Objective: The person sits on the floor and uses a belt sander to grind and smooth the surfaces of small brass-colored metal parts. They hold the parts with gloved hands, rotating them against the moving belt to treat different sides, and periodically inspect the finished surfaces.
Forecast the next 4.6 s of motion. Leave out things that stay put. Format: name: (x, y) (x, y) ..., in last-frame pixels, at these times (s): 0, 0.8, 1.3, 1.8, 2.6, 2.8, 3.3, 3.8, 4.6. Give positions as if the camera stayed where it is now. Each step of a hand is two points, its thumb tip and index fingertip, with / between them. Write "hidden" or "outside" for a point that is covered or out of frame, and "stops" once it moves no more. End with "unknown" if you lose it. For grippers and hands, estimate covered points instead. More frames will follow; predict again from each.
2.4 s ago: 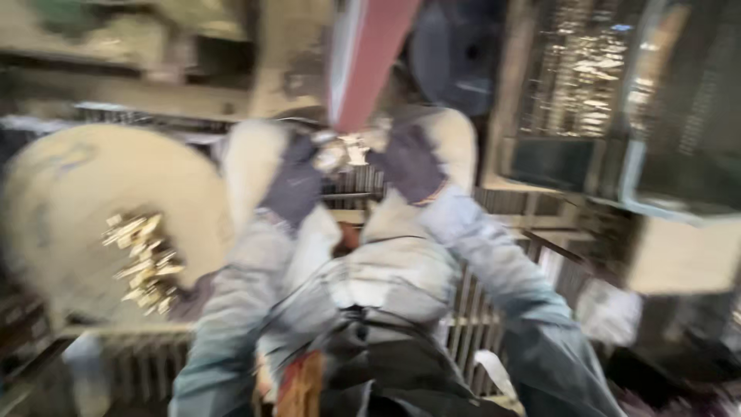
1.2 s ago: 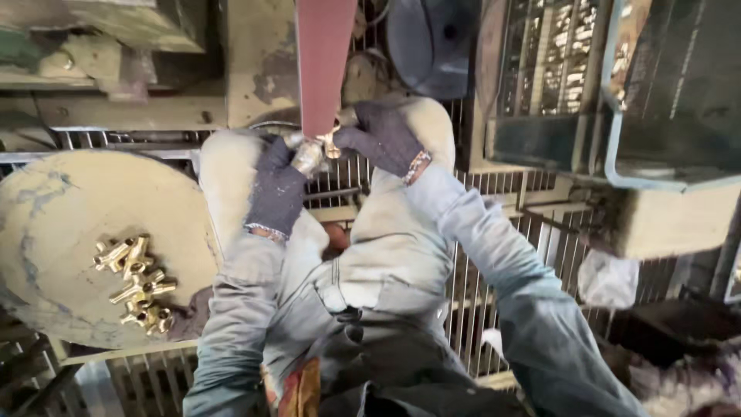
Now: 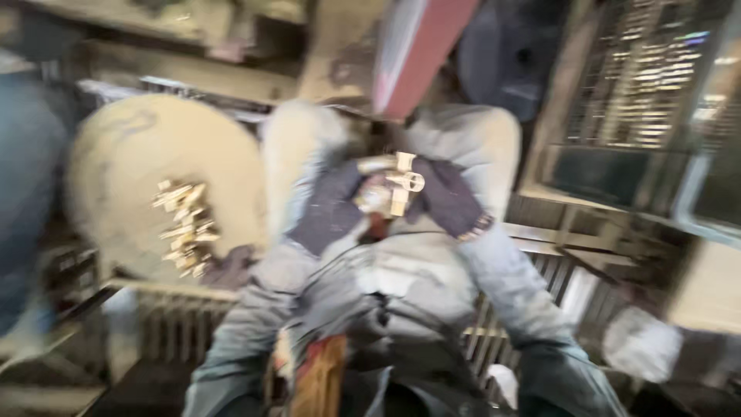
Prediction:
brass cross-shaped valve body: (403, 182) (337, 196) (345, 155) (374, 136) (379, 124) (367, 128) (372, 145) (390, 179) (374, 192)
left hand: (375, 193)/(382, 164) (322, 203)/(327, 171) (330, 161)/(340, 144) (351, 136)/(355, 124) (354, 131)/(359, 123) (350, 131)/(353, 121) (353, 150)/(359, 140) (341, 185)/(342, 159) (346, 199)/(353, 178)
right hand: (412, 167)/(397, 174) (356, 206)/(356, 188) (367, 166)/(367, 143) (383, 134)/(385, 108) (380, 127)/(395, 116) (380, 119)/(386, 118) (385, 141)/(379, 139) (397, 193)/(394, 164) (376, 205)/(390, 173)

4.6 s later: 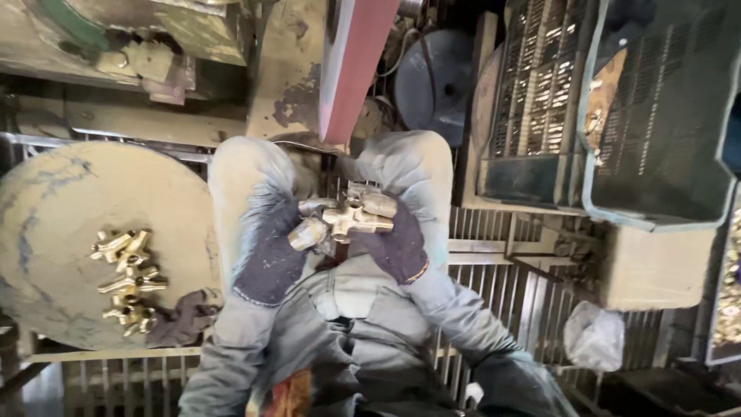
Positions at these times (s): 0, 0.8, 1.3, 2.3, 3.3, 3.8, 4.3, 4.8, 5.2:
brass cross-shaped valve body: (351, 220) (355, 203) (350, 176) (347, 152) (357, 229) (357, 233) (358, 231) (373, 215) (649, 164)
left hand: (325, 227)/(330, 208) (323, 221)/(328, 197) (323, 185)/(330, 168) (322, 158)/(329, 150) (337, 260)/(323, 233) (339, 265)/(321, 238) (341, 257)/(324, 234) (334, 236)/(339, 216) (321, 235)/(330, 222)
right hand: (354, 233)/(365, 202) (363, 212)/(372, 187) (355, 186)/(363, 156) (346, 162)/(365, 147) (358, 241)/(365, 215) (359, 251)/(372, 218) (360, 250)/(374, 215) (373, 231)/(389, 205) (623, 154)/(634, 158)

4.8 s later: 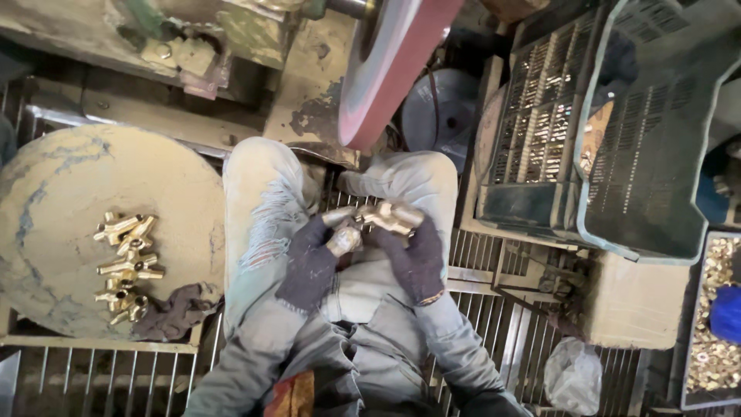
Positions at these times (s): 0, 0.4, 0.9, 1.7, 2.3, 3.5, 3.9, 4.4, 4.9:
brass cross-shaped valve body: (384, 218) (630, 197) hidden hidden hidden hidden hidden hidden hidden
brass cross-shaped valve body: (134, 244) (134, 244) (134, 244) hidden hidden (348, 229) (347, 226) (350, 215) (355, 224)
left hand: (348, 233)/(353, 216) (332, 234)/(340, 223) (335, 225)/(342, 223) (188, 242)/(180, 229) (193, 260)/(171, 238) (342, 223)/(359, 227) (341, 223)/(355, 226) (345, 225)/(351, 221) (356, 232)/(360, 209)
right hand: (382, 234)/(399, 212) (608, 186)/(618, 191) (600, 194)/(610, 193) (637, 210)/(639, 206) (637, 183)/(643, 187) (377, 235)/(379, 208) (377, 231)/(382, 204) (370, 234)/(386, 188) (396, 217)/(377, 212)

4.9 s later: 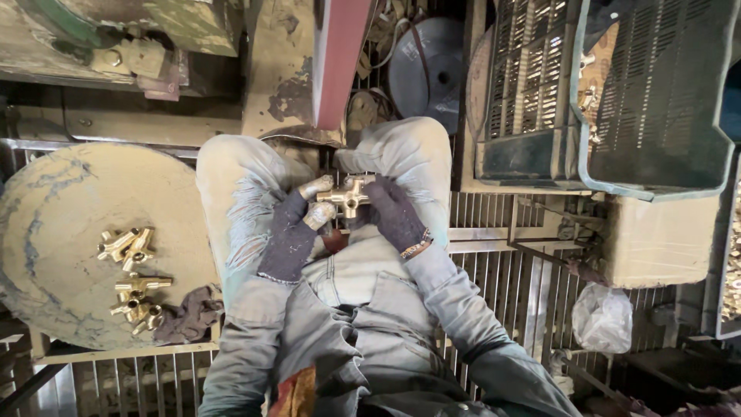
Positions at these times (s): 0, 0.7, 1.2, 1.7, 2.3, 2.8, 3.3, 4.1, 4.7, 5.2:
brass cross-shaped valve body: (348, 196) (339, 189) (332, 193) (341, 206) (345, 194) (362, 184) (338, 216) (341, 213) (348, 206) (344, 190)
left hand: (327, 208)/(329, 184) (342, 211)/(331, 188) (321, 204)/(326, 194) (329, 209)/(333, 209) (330, 205)/(334, 203) (306, 202)/(315, 183) (302, 222)/(315, 203) (319, 225)/(324, 208) (321, 225)/(323, 201) (323, 204)/(330, 183)
right hand: (370, 185)/(352, 183) (349, 203)/(355, 185) (355, 210)/(354, 179) (351, 230)/(350, 179) (351, 209)/(350, 178) (376, 189)/(366, 160) (344, 233)/(345, 185) (341, 234)/(342, 192) (360, 223)/(357, 197) (365, 202)/(355, 191)

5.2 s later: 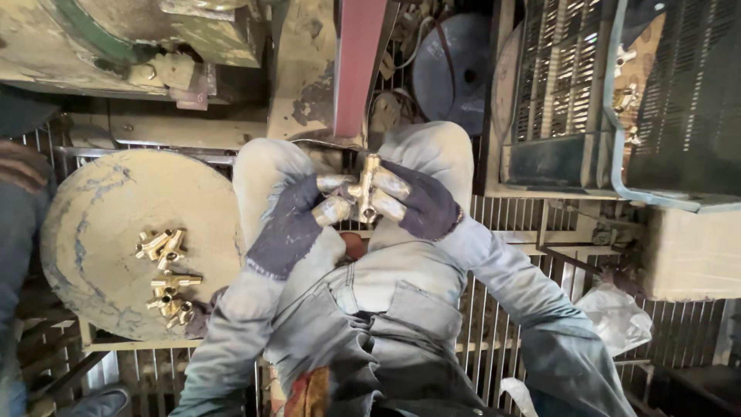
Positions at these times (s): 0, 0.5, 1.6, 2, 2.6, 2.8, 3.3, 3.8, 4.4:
brass cross-shaped valve body: (365, 190) (362, 149) (356, 135) (356, 146) (370, 189) (371, 205) (363, 206) (365, 208) (363, 201)
left hand: (343, 205)/(351, 184) (342, 162)/(348, 150) (337, 148)/(339, 139) (339, 148)/(343, 143) (344, 208)/(345, 182) (344, 221)/(344, 192) (338, 224)/(343, 197) (338, 223)/(345, 196) (338, 215)/(344, 184)
right hand: (385, 205)/(375, 194) (377, 165)/(375, 147) (362, 144)/(363, 132) (371, 140)/(376, 143) (380, 202)/(376, 181) (382, 216)/(383, 192) (381, 205)/(389, 181) (376, 216)/(373, 186) (381, 204)/(376, 194)

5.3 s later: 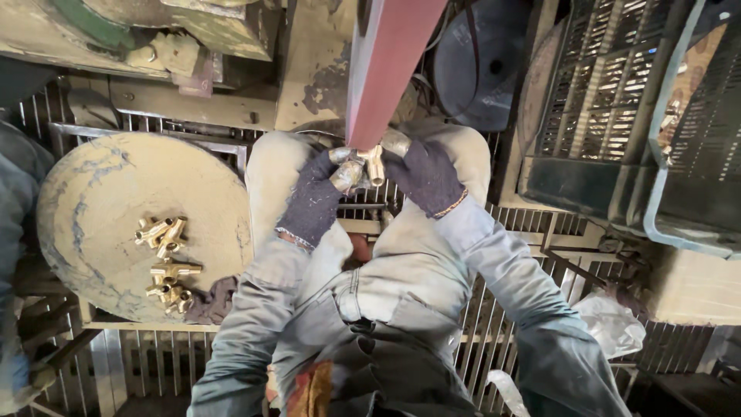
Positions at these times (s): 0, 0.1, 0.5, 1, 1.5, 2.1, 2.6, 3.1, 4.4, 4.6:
brass cross-shaped valve body: (373, 162) (373, 159) (368, 162) (373, 214) (395, 232) (369, 244) (368, 246) (371, 256) (363, 261) (364, 262)
left hand: (352, 169)/(358, 156) (353, 168)/(357, 155) (352, 163)/(357, 153) (349, 211)/(360, 194) (332, 241)/(343, 212) (338, 260)/(343, 230) (343, 266)/(338, 233) (354, 285)/(340, 248) (326, 269)/(331, 242) (326, 263)/(332, 238)
right hand: (383, 165)/(393, 136) (379, 172)/(386, 142) (376, 156)/(390, 155) (380, 224)/(377, 196) (400, 249)/(407, 216) (371, 261)/(385, 227) (376, 262)/(376, 233) (381, 267)/(371, 235) (411, 244)/(391, 238) (374, 283)/(379, 237)

